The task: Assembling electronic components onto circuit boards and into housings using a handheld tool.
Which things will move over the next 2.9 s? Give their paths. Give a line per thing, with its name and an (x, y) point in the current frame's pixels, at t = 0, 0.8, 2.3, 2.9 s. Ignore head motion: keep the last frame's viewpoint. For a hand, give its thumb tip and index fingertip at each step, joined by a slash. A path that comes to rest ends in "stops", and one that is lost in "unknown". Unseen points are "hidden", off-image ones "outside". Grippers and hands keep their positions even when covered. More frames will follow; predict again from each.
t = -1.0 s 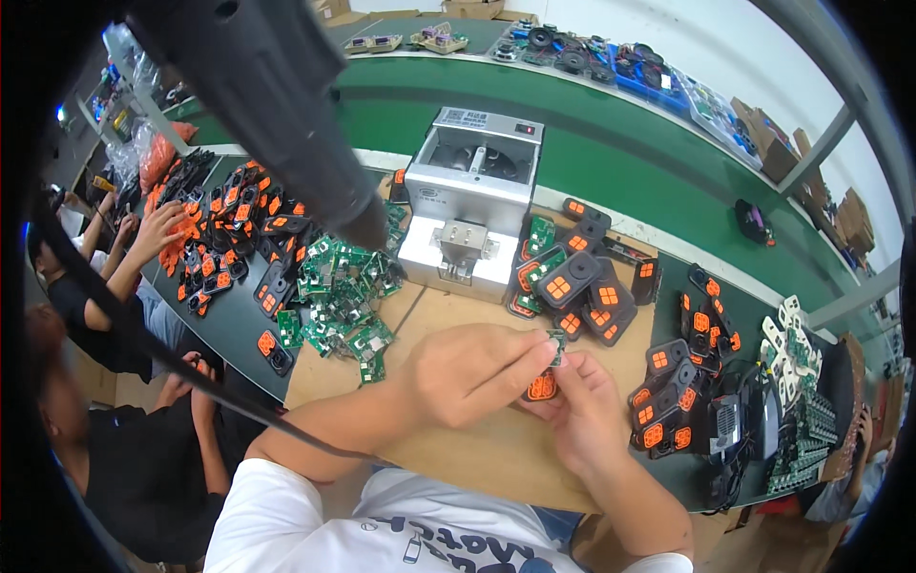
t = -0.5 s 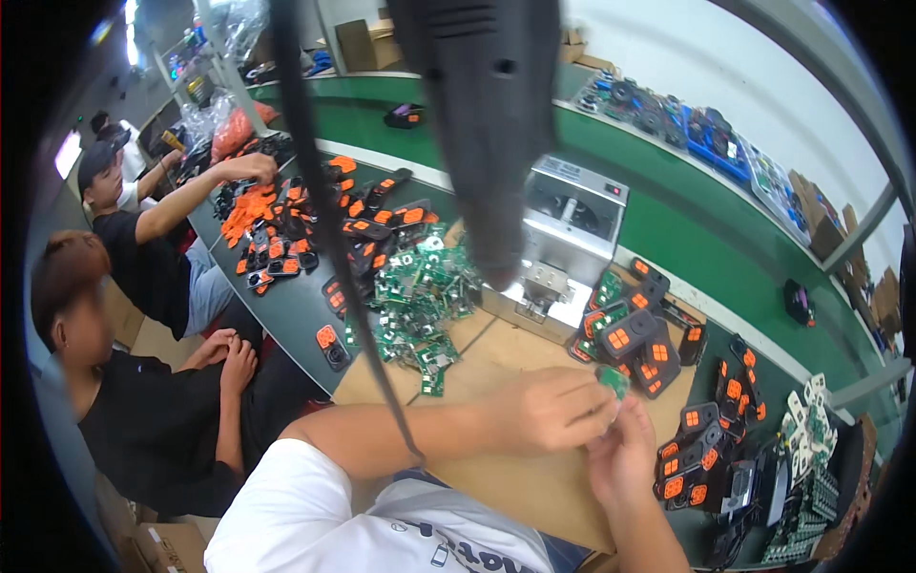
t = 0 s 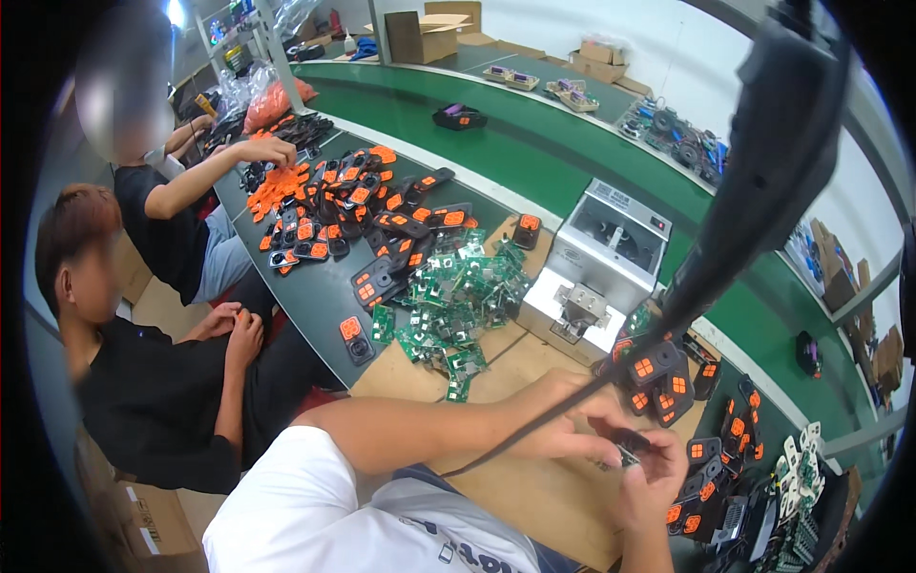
dark gray electric screwdriver: (759, 172) (759, 172) (587, 411) (597, 407)
small green circuit board: (627, 457) (620, 437) (584, 453) (584, 455)
black housing with orange buttons: (627, 438) (609, 437) (585, 448) (587, 449)
left hand: (609, 463)/(628, 433) (547, 166)/(473, 76) (606, 485)/(630, 424) (508, 502)/(633, 434)
right hand: (630, 466)/(647, 439) (653, 418)/(639, 411) (618, 419)/(572, 431) (615, 423)/(573, 431)

